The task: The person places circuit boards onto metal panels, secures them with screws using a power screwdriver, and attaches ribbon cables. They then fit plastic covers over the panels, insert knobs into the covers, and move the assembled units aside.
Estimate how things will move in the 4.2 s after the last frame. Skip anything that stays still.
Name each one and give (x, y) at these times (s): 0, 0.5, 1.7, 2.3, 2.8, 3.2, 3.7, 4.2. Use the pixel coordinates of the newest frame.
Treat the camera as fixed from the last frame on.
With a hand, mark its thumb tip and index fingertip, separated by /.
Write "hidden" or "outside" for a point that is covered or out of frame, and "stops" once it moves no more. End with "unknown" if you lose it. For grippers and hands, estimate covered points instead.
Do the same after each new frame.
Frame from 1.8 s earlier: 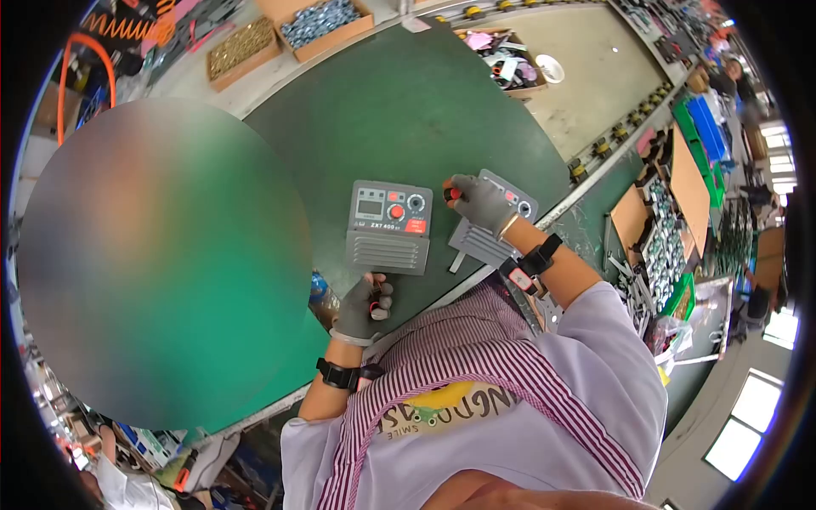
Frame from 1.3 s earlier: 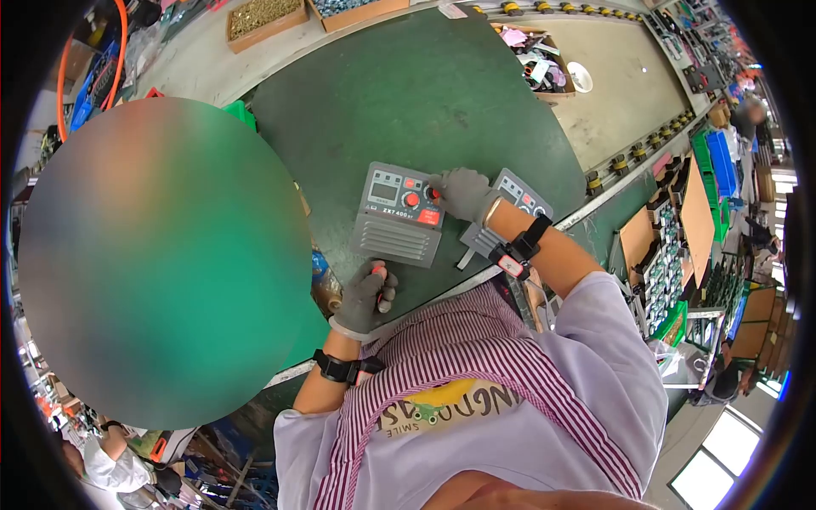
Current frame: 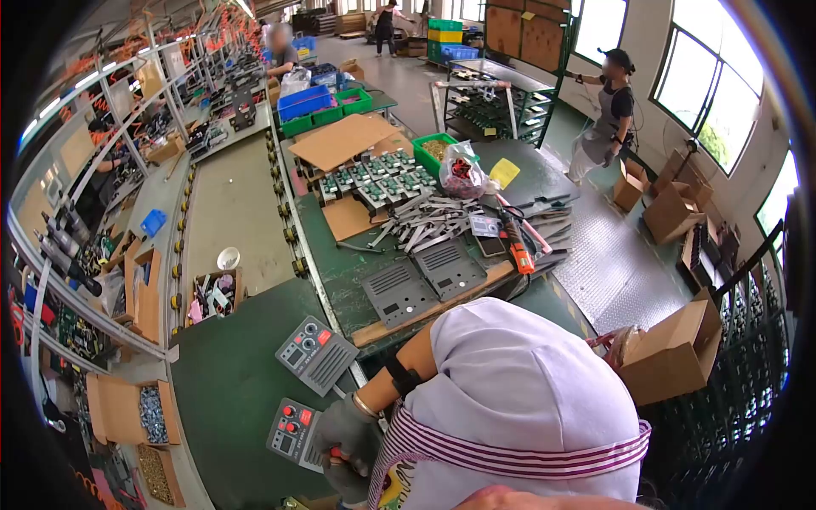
red and black knob: hidden hidden (348, 416) (325, 334) (325, 312) (305, 336) (304, 343) (304, 346)
left hand: (340, 459)/(333, 448) (333, 443)/(342, 435) (344, 423)/(352, 417) (317, 379)/(315, 380) (307, 342)/(305, 342) (305, 366)/(306, 363) (328, 395)/(335, 391) (329, 393)/(328, 386)
right hand: (347, 455)/(335, 453) (349, 442)/(338, 438) (361, 417)/(342, 416) (333, 337)/(320, 335) (331, 312)/(319, 310) (309, 334)/(301, 331) (308, 338)/(305, 339) (310, 339)/(306, 341)

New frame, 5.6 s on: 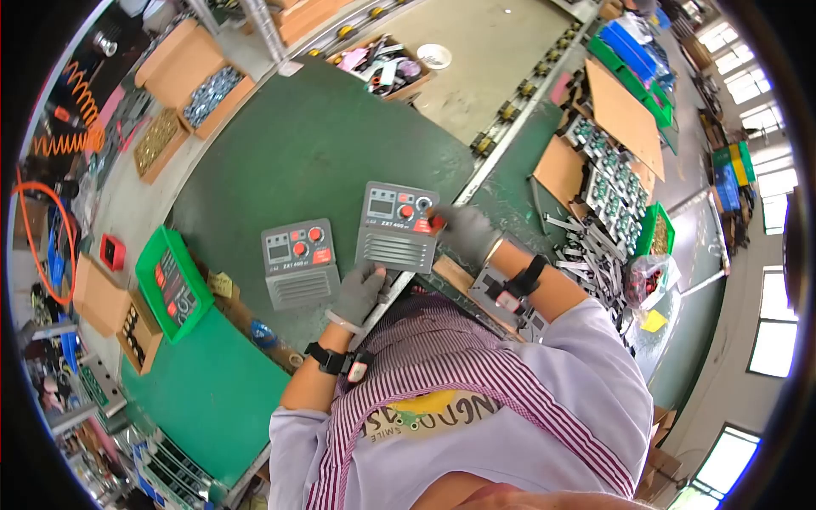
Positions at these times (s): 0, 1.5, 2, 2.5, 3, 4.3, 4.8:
grey control panel with circuit board: (301, 263) (301, 263) (302, 263) (251, 278) (276, 277) (276, 125) (269, 105)
grey control panel with circuit board: (398, 227) (398, 226) (399, 226) (370, 215) (346, 219) (331, 84) (318, 69)
red and black knob: (405, 212) (405, 211) (408, 211) (348, 207) hidden hidden hidden
red and black knob: (436, 222) (419, 206) (424, 204) (343, 187) hidden hidden hidden
left hand: (381, 270)/(385, 270) (374, 262)/(352, 236) (272, 287)/(261, 279) (279, 294)/(273, 293) (260, 309)/(246, 301) (298, 302)/(286, 292) (301, 302)/(287, 291)
right hand: (438, 235)/(431, 220) (426, 207)/(420, 204) (434, 234)/(440, 237) (360, 226)/(360, 222) (317, 258)/(323, 248) (307, 111)/(310, 109) (297, 89)/(297, 88)

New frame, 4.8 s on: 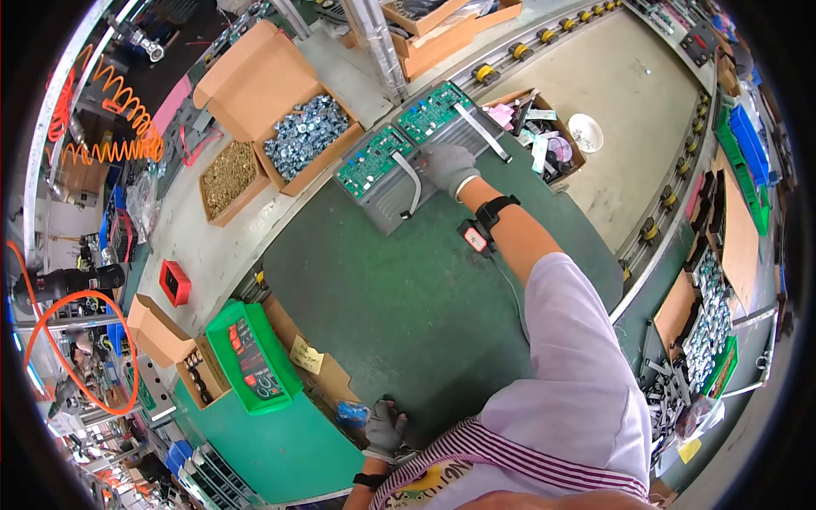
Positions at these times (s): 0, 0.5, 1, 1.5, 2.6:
grey control panel with circuit board: (451, 126) (450, 126) (450, 125) (420, 119) (420, 119)
left hand: (404, 416)/(390, 403) (405, 416)/(390, 403) (404, 415)/(388, 403) (346, 468)/(341, 460) outside
right hand: (428, 163)/(427, 159) (425, 161)/(427, 157) (419, 158)/(430, 152) (405, 281)/(407, 264) (208, 499)/(212, 492)

